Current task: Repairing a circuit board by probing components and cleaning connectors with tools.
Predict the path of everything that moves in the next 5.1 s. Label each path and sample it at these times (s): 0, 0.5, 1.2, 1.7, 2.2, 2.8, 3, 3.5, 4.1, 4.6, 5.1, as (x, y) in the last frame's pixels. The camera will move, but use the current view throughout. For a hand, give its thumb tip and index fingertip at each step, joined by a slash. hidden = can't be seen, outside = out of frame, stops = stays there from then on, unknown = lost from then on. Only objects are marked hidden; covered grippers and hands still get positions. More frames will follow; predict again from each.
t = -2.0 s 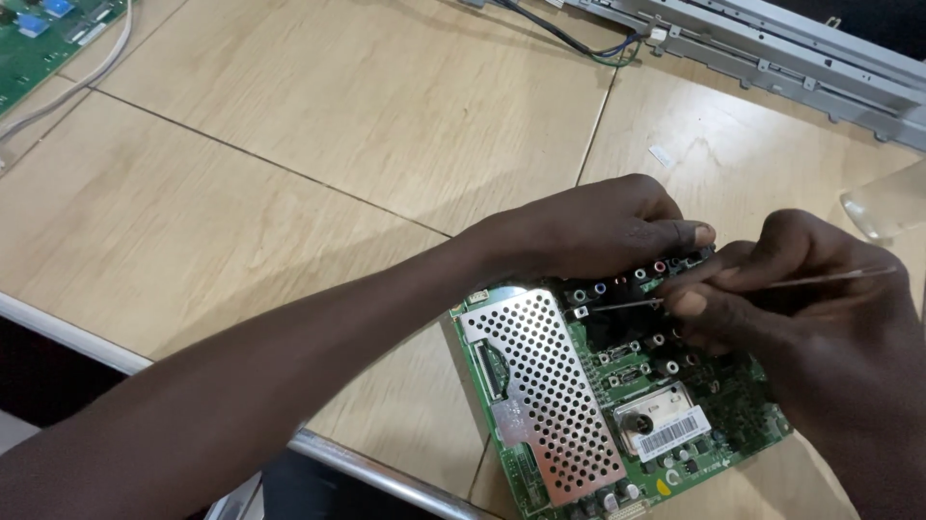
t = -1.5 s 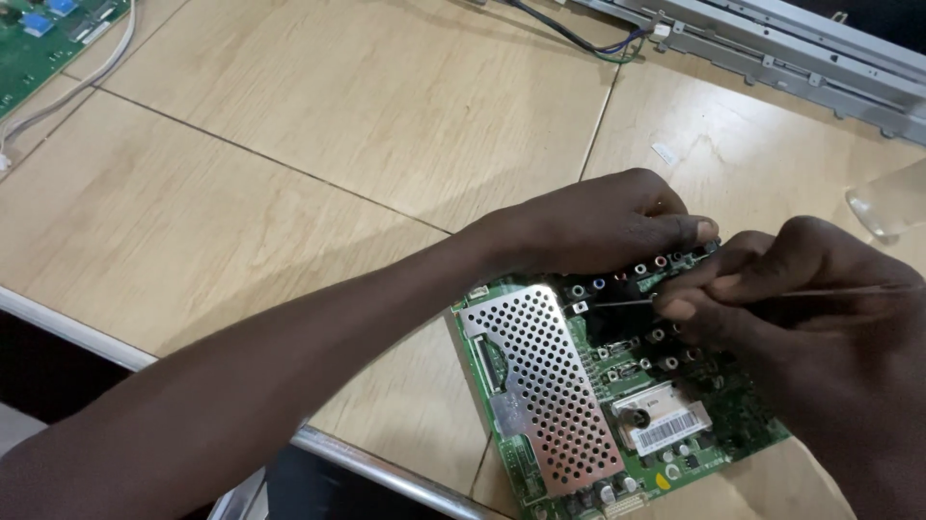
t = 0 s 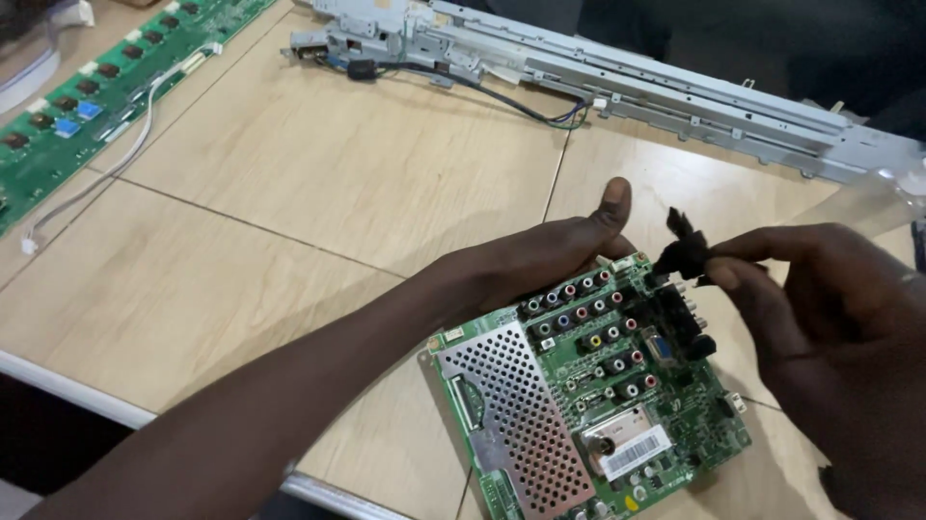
green circuit board with perforated metal shield: (582, 399) (586, 398) (590, 391) (592, 401) (588, 414) (592, 416) (590, 417) (597, 396) (597, 397) (601, 393) (601, 390)
long metal needle with an eye: hidden hidden hidden hidden hidden (804, 302) (795, 300) (779, 272) (778, 254) (805, 250) (797, 247)
small black cloth scrap: (683, 251) (702, 251) (764, 228) (715, 248) (671, 320) (677, 328) (675, 326) (667, 309) (665, 299) stops
left hand: (622, 182)/(637, 250) (607, 166)/(637, 253) (627, 176)/(666, 290) (650, 291)/(647, 257) (660, 322)/(666, 290) (665, 328)/(673, 311) (664, 328)/(671, 315) (664, 297)/(649, 264) (663, 294)/(652, 272) (669, 291)/(653, 255) (660, 284)/(655, 268)
right hand: (715, 253)/(720, 258) (739, 241)/(745, 242) (811, 213)/(810, 217) (754, 265)/(765, 240) (779, 305)/(704, 295) (727, 272)/(715, 350) (716, 274)/(706, 340) (676, 285)/(680, 305) (677, 265)/(689, 297) (726, 254)/(739, 275) (700, 262)/(714, 287)

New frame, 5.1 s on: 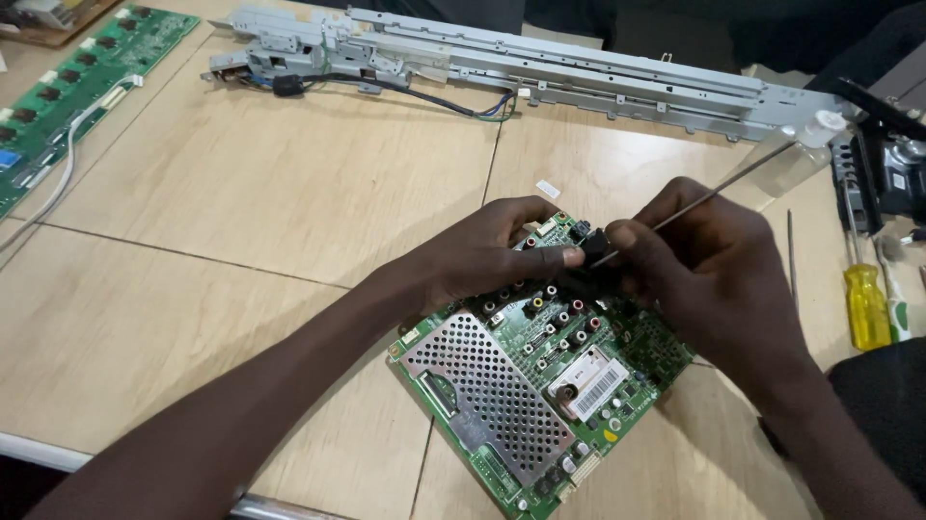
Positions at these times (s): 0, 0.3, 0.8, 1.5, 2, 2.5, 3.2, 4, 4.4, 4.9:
long metal needle with an eye: (693, 205) (678, 215) (696, 204) (677, 218) (677, 213) (671, 217) (678, 215) (772, 170) (686, 268) (784, 232)
small black cloth scrap: (593, 266) (588, 270) (594, 266) (587, 266) (589, 260) (584, 259) (588, 259) (602, 260) (604, 262) (665, 190)
left hand: (580, 257)/(583, 243) (578, 268)/(580, 242) (578, 271)/(584, 239) (573, 252)/(583, 244) (572, 250)/(571, 247) (570, 245)/(575, 240) (574, 246)/(584, 244) (571, 240)/(554, 256) (562, 177)/(563, 260) (544, 183)/(571, 209)
right hand: (612, 231)/(630, 253) (602, 240)/(615, 262) (624, 228)/(641, 246) (601, 239)/(614, 264) (601, 232)/(612, 263) (604, 232)/(620, 259) (609, 231)/(622, 261) (717, 160)/(707, 198) (637, 234)/(621, 226) (684, 192)/(755, 207)

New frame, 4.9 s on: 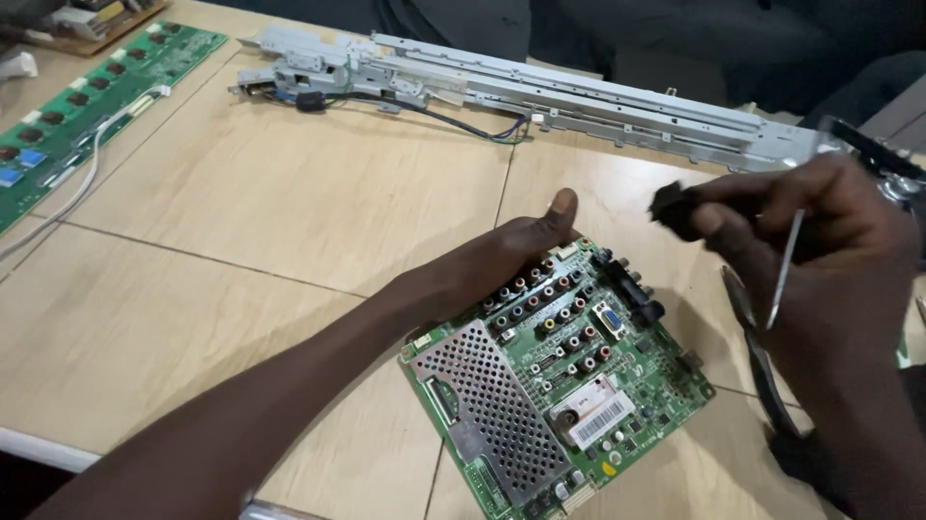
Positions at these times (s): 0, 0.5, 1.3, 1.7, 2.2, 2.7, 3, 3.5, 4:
green circuit board with perforated metal shield: (553, 378) (544, 391) (543, 389) (540, 392) stops
long metal needle with an eye: (790, 248) (657, 298) (695, 219) (682, 229) (668, 216) (657, 226) (673, 223) (684, 223) (686, 219)
small black cloth scrap: (676, 209) (598, 284) (590, 274) (583, 280) (584, 284) (584, 284) stops
left hand: (566, 197)/(581, 228) (588, 261)/(596, 288) (585, 282)/(596, 285) (571, 282)/(574, 293) (569, 286)/(583, 299) (572, 289)/(580, 300) (572, 293)/(577, 302) (579, 296)/(582, 298) (579, 297)/(588, 294)
right hand: (694, 211)/(762, 225) (621, 275)/(638, 273) (637, 245)/(623, 259) (620, 257)/(603, 271) (618, 244)/(611, 266) (601, 259)/(593, 280) (610, 255)/(601, 272) (623, 248)/(616, 268) (623, 242)/(614, 264)

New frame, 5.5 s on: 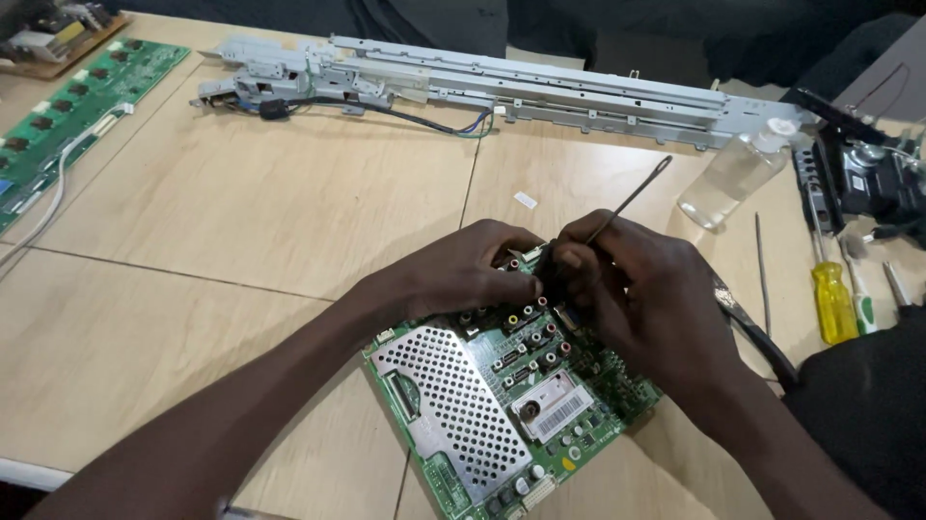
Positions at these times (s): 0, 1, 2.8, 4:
long metal needle with an eye: (611, 218) (605, 226) (574, 241) hidden
small black cloth scrap: (553, 273) (555, 286) (552, 262) (570, 301)
left hand: (540, 290)/(541, 290) (543, 295)/(570, 278) (528, 286)/(549, 275) (574, 341)/(579, 287)
right hand: (562, 251)/(559, 263) (568, 250)/(559, 267) (915, 5)/outside (558, 293)/(548, 282)

